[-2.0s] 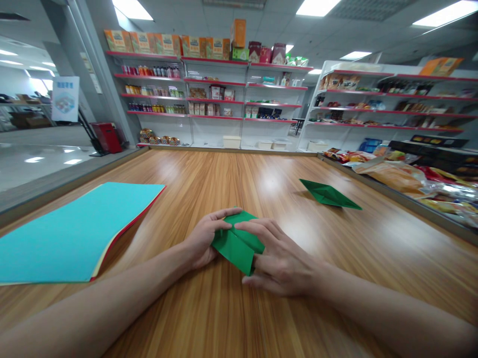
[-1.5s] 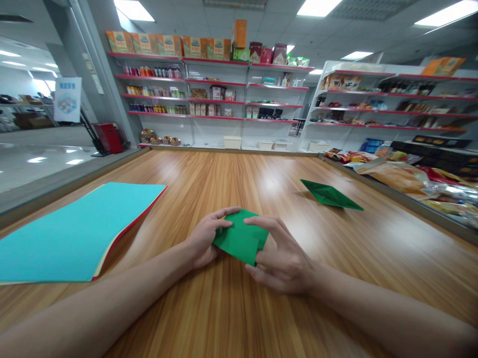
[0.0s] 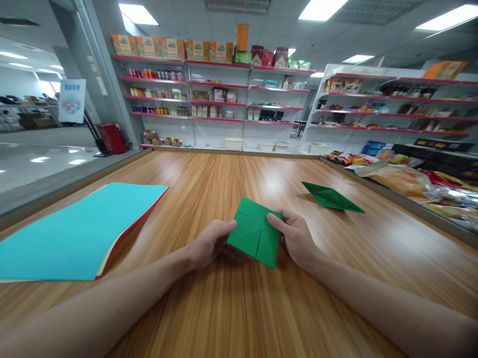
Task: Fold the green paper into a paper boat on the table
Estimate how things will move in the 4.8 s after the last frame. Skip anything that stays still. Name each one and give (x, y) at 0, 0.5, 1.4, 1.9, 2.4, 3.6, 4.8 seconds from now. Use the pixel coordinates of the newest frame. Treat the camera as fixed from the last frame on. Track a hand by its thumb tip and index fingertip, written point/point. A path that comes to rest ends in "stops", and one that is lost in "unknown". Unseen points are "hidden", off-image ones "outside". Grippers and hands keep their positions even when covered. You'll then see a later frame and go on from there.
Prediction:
folded green paper: (255, 232) (251, 236) (255, 237) (252, 227) (247, 225) (237, 250) (245, 238)
left hand: (240, 227)/(250, 244) (244, 224)/(249, 240) (254, 243)/(261, 236) (246, 226)/(241, 211) (239, 220)/(238, 204) (239, 223)/(245, 226) (261, 262)/(254, 235)
right hand: (268, 217)/(268, 221) (259, 226)/(251, 230) (259, 228)/(255, 228) (264, 222)/(259, 211) (268, 223)/(273, 193) (258, 262)/(241, 260) (252, 252)/(247, 249)

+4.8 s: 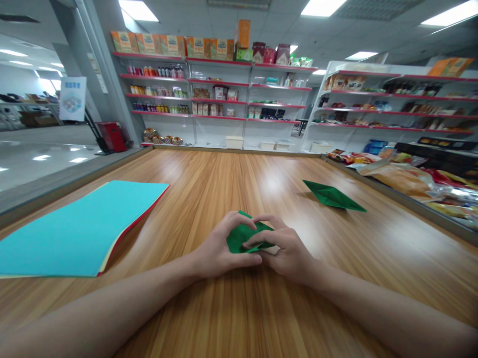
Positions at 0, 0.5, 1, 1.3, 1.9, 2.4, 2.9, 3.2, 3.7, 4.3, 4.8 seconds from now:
left hand: (262, 260)/(256, 233) (260, 253)/(254, 224) (260, 256)/(255, 219) (256, 248)/(255, 222) (244, 223)/(248, 235) (247, 228)/(250, 239) (244, 224)/(247, 237) (245, 225)/(242, 241) (245, 225)/(244, 242) (245, 225)/(241, 243) (245, 224)/(238, 242)
right hand: (253, 250)/(248, 247) (252, 250)/(250, 248) (250, 256)/(244, 231) (250, 256)/(244, 236) (262, 231)/(261, 231) (264, 228)/(264, 246) (271, 219)/(264, 230) (265, 224)/(269, 238) (265, 226)/(266, 247) (267, 224)/(264, 243) (266, 223)/(267, 246)

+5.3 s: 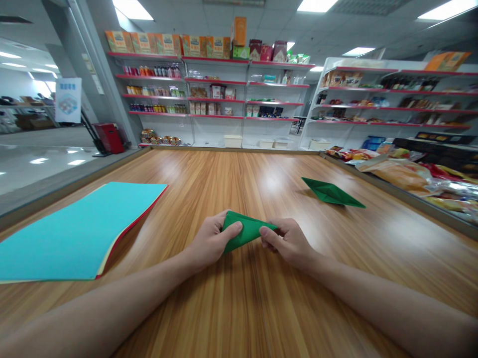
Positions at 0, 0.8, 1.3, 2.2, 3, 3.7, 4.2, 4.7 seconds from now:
right hand: (262, 227)/(266, 244) (278, 212)/(272, 245) (268, 218)/(271, 244) (264, 227)/(270, 252) (266, 224)/(271, 253) (259, 236)/(271, 264) (264, 226)/(269, 258) (266, 222)/(269, 253)

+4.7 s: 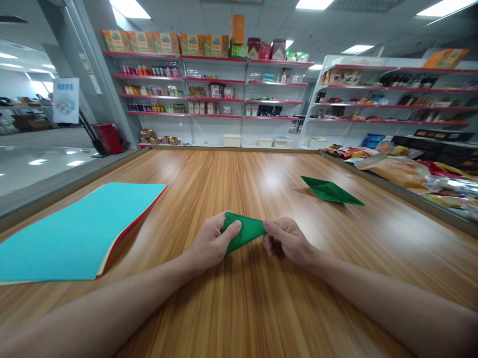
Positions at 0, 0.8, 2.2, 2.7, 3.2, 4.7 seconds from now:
folded green paper: (242, 230) (242, 230) (242, 237) (243, 238) (242, 237) (251, 256)
left hand: (241, 222)/(236, 237) (242, 223)/(236, 239) (247, 227)/(237, 241) (247, 225)/(237, 242) (246, 225)/(236, 241) (252, 238)/(243, 257)
right hand: (266, 221)/(269, 252) (262, 225)/(269, 256) (266, 222)/(273, 263) (259, 235)/(272, 264) (267, 224)/(274, 258) (266, 212)/(275, 241)

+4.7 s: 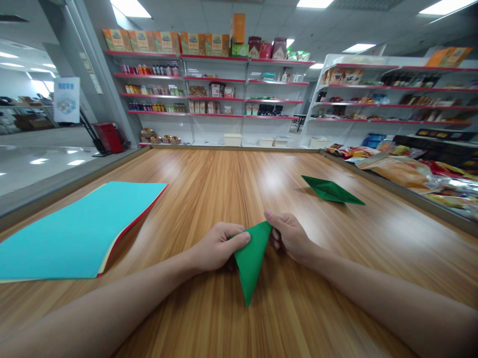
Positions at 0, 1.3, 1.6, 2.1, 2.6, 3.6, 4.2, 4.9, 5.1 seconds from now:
folded green paper: (252, 255) (248, 228) (244, 219) (243, 222) (241, 219) (239, 217) (239, 216) (234, 229) (242, 222)
left hand: (253, 236)/(243, 256) (244, 218)/(243, 236) (238, 212)/(237, 228) (241, 214)/(242, 234) (240, 215)/(245, 234) (238, 216)/(245, 231) (242, 217)/(242, 232) (231, 207)/(226, 219) (243, 217)/(239, 233)
right hand: (266, 211)/(276, 240) (255, 237)/(265, 260) (248, 245)/(259, 263) (257, 234)/(266, 258) (257, 236)/(270, 257) (257, 233)/(274, 251) (256, 229)/(267, 253) (253, 241)/(273, 257) (258, 228)/(272, 254)

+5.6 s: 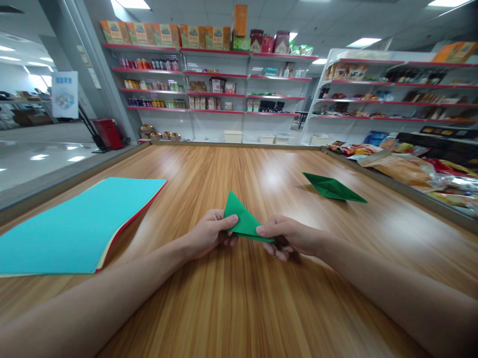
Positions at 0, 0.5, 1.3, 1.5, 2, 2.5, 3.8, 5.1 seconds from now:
left hand: (240, 217)/(228, 233) (240, 217)/(227, 232) (240, 216)/(228, 230) (240, 216)/(229, 230) (239, 208)/(231, 224) (238, 210)/(235, 225) (252, 215)/(241, 233) (248, 222)/(250, 228)
right hand: (256, 231)/(270, 255) (258, 234)/(277, 245) (260, 221)/(271, 243) (260, 223)/(274, 237) (264, 219)/(260, 230) (270, 215)/(267, 233) (276, 209)/(279, 229) (267, 211)/(273, 234)

